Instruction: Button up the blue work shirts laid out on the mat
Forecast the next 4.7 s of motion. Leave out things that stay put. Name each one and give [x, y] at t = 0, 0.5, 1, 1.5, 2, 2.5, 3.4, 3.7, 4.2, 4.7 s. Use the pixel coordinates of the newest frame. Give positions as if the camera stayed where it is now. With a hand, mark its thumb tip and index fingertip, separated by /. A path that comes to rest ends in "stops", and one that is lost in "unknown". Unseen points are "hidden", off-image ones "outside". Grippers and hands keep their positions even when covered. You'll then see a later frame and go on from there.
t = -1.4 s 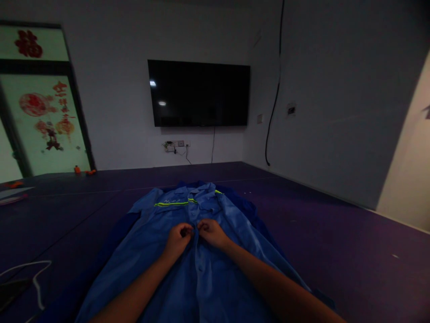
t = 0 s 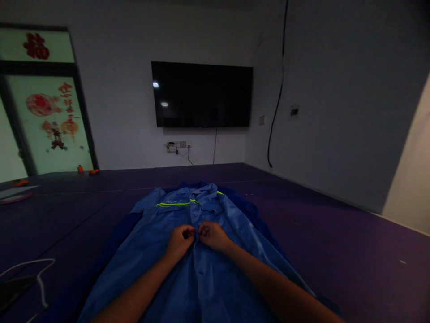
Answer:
left hand: [191, 238]/[197, 233] [192, 237]/[197, 232] [191, 237]/[196, 231] [192, 237]/[198, 233] [191, 240]/[198, 236] [190, 238]/[196, 229] [197, 230]/[195, 228] [193, 233]/[195, 226] stops

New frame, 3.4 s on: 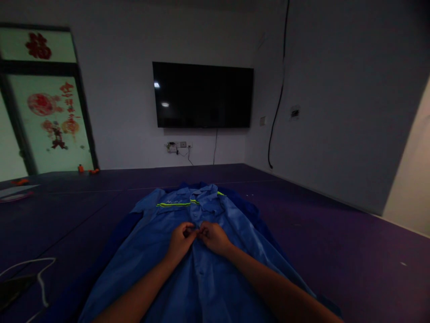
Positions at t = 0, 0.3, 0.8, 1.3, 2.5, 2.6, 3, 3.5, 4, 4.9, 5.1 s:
left hand: [197, 231]/[196, 228] [194, 234]/[195, 227] [192, 234]/[195, 227] [192, 233]/[196, 227] [193, 235]/[194, 228] [193, 235]/[195, 228] [193, 235]/[195, 228] [195, 237]/[196, 230] [194, 237]/[196, 234] [194, 237]/[194, 239] [193, 237]/[194, 238]

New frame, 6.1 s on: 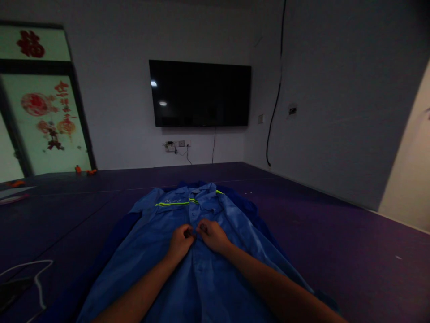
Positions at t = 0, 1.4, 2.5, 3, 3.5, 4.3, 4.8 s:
left hand: [194, 236]/[194, 235] [196, 237]/[195, 237] [197, 236]/[197, 235] [197, 238]/[196, 239] [197, 256]/[197, 264] [198, 280]/[203, 278] [199, 265]/[200, 265]
right hand: [197, 231]/[197, 231] [195, 233]/[198, 235] [196, 228]/[198, 234] [197, 231]/[198, 230] [200, 259]/[204, 261] [206, 276]/[208, 278] [209, 268]/[209, 273]

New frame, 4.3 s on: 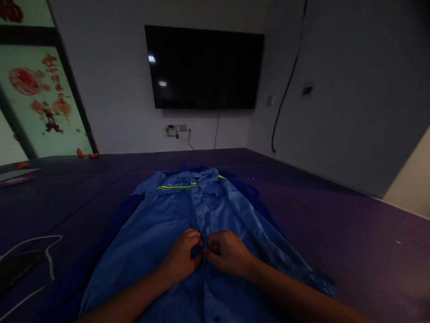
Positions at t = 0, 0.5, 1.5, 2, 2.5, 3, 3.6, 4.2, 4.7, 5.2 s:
left hand: [200, 257]/[204, 255] [201, 244]/[202, 243] [197, 250]/[203, 248] [200, 249]/[202, 248] [199, 250]/[202, 248] [199, 251]/[208, 240] [195, 250]/[203, 248] [194, 251]/[203, 250] stops
right hand: [208, 254]/[209, 255] [210, 247]/[211, 250] [209, 245]/[206, 248] [211, 250]/[206, 250] [210, 248]/[207, 249] [211, 248]/[206, 247] [208, 247]/[206, 247] [207, 248]/[205, 248] [210, 243]/[207, 245] [211, 244]/[208, 247]

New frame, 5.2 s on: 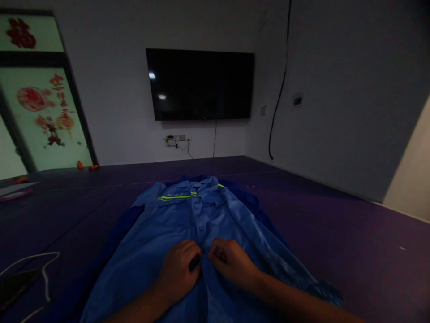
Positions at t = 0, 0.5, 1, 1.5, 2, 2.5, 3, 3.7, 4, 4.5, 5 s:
right hand: [212, 257]/[210, 260] [212, 257]/[210, 260] [208, 258]/[210, 259] [207, 262]/[211, 262] [209, 268]/[210, 262] [209, 263]/[211, 266] [209, 260]/[211, 262] stops

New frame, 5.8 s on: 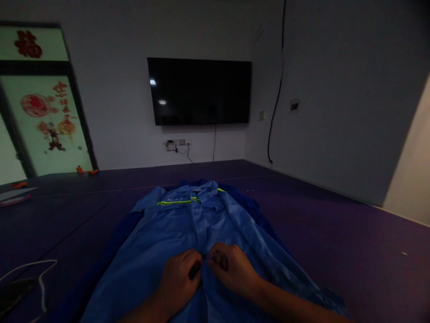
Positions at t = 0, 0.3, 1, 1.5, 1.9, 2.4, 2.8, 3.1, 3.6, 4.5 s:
left hand: [194, 272]/[200, 271] [193, 271]/[200, 270] [195, 271]/[200, 270] [194, 270]/[201, 269] [194, 271]/[203, 270] [197, 270]/[205, 271] [197, 269]/[206, 272] [197, 270]/[206, 273] [198, 272]/[205, 276] [200, 279]/[207, 283]
right hand: [211, 265]/[209, 263] [206, 282]/[209, 265] [214, 274]/[208, 268] [219, 277]/[206, 271] [213, 265]/[205, 261] [213, 267]/[201, 266] [213, 265]/[203, 269] [212, 265]/[204, 265] [212, 264]/[209, 272] [212, 268]/[208, 275]

